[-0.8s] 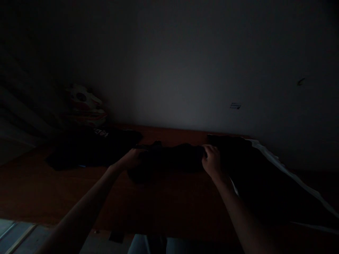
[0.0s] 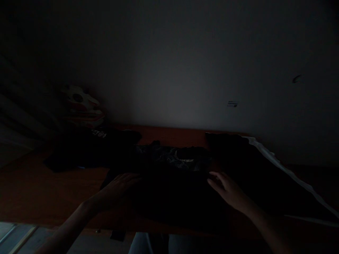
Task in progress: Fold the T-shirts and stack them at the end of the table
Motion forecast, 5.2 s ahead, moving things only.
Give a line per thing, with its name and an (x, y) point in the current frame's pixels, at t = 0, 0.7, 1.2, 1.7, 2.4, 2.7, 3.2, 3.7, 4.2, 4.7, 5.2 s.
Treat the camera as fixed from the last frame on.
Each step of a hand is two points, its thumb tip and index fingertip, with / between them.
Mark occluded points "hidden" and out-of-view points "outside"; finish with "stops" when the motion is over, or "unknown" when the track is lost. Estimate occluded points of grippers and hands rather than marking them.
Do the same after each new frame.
black T-shirt with grey graphic print: (169, 182) (170, 178) (170, 178) (173, 179) (172, 177) (171, 177) (170, 178) (172, 179) (173, 175) (172, 179) (171, 178)
left hand: (127, 190)/(143, 180) (119, 190)/(131, 189) (148, 147)/(150, 146) (157, 149)/(157, 148) (150, 163)/(146, 159) (150, 159)/(150, 158) (96, 155)/(93, 154) (157, 158)/(154, 153) (145, 149)/(144, 147) (134, 173)/(143, 160) (133, 183)/(138, 180)
right hand: (211, 183)/(207, 175) (210, 191)/(208, 186) (200, 150)/(202, 149) (195, 158)/(194, 155) (206, 170)/(209, 171) (206, 167)/(204, 163) (237, 177)/(235, 174) (212, 160)/(212, 154) (219, 161)/(213, 157) (217, 176)/(208, 172) (221, 188)/(216, 187)

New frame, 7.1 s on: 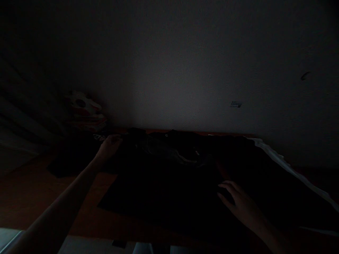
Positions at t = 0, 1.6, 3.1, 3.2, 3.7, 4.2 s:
black T-shirt with grey graphic print: (169, 180) (169, 190) (167, 189) stops
left hand: (123, 140)/(122, 139) (116, 192)/(117, 182) unknown
right hand: (220, 193)/(217, 187) (222, 208)/(222, 197) (205, 186)/(204, 184) (205, 186)/(204, 184) (187, 171)/(186, 170) (167, 155)/(169, 157)

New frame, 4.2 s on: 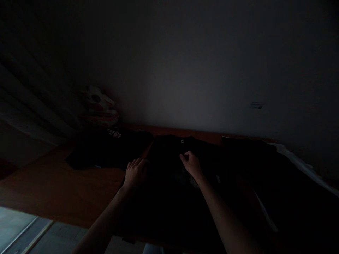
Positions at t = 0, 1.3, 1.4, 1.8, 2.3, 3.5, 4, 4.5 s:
black T-shirt with grey graphic print: (179, 190) (181, 185) (181, 186) (181, 185) (181, 187) (180, 184) (179, 186) (179, 187)
left hand: (145, 167)/(149, 164) (160, 143)/(163, 140) (162, 145)/(164, 142) (162, 143)/(162, 141) (163, 150)/(164, 147) (175, 161)/(175, 151) (176, 162)/(176, 153) (177, 161)/(174, 150)
right hand: (181, 155)/(183, 157) (183, 158)/(182, 157) (182, 159)/(182, 157) (178, 161)/(179, 157) (166, 174)/(165, 173) (212, 156)/(211, 155) (232, 161)/(235, 160) (248, 151)/(246, 152)

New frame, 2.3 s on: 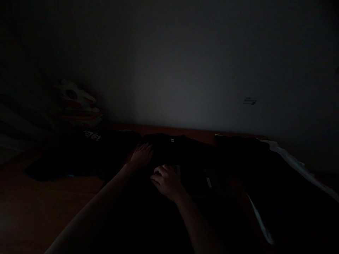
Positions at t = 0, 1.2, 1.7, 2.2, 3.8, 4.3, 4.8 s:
black T-shirt with grey graphic print: (169, 193) (167, 190) (167, 193) (167, 194) (166, 199) (164, 199) (166, 197)
left hand: (150, 152)/(152, 148) (164, 165)/(164, 153) (164, 166)/(165, 155) (165, 165)/(163, 152) unknown
right hand: (151, 181)/(150, 180) (202, 157)/(201, 157) (224, 162)/(227, 160) (240, 151)/(239, 151) (206, 186)/(202, 174) (193, 187)/(192, 181) (210, 180)/(205, 177)

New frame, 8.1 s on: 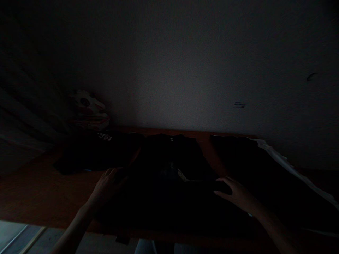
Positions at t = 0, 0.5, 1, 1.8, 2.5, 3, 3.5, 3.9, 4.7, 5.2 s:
black T-shirt with grey graphic print: (171, 185) (172, 186) (172, 175) (173, 182) (175, 189) (176, 183) (178, 184) (180, 185) (176, 195) (175, 197)
left hand: (125, 176)/(122, 169) (115, 179)/(114, 179) (118, 152)/(115, 153) (114, 193)/(122, 188) (133, 153)/(130, 154) (141, 145)/(138, 143) (119, 198)/(114, 198) (113, 195)/(109, 194) (158, 205)/(162, 187) (137, 217)/(134, 191)
right hand: (216, 190)/(216, 182) (229, 195)/(227, 189) (231, 164)/(225, 165) (233, 204)/(229, 202) (222, 158)/(222, 162) (213, 154)/(215, 151) (241, 204)/(243, 207) (245, 204)/(246, 209) (188, 211)/(187, 192) (204, 224)/(205, 200)

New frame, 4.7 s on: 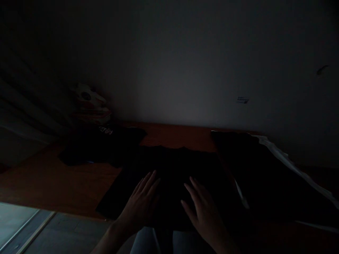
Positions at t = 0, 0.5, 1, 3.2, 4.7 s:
black T-shirt with grey graphic print: (174, 186) (173, 188) (172, 185) (263, 174) (238, 158)
left hand: (156, 195)/(161, 179) (137, 205)/(134, 182) (169, 162)/(166, 153) (240, 125)/(238, 115) (171, 163)/(170, 161)
right hand: (185, 201)/(185, 184) (200, 214)/(202, 192) (174, 166)/(177, 155) unknown

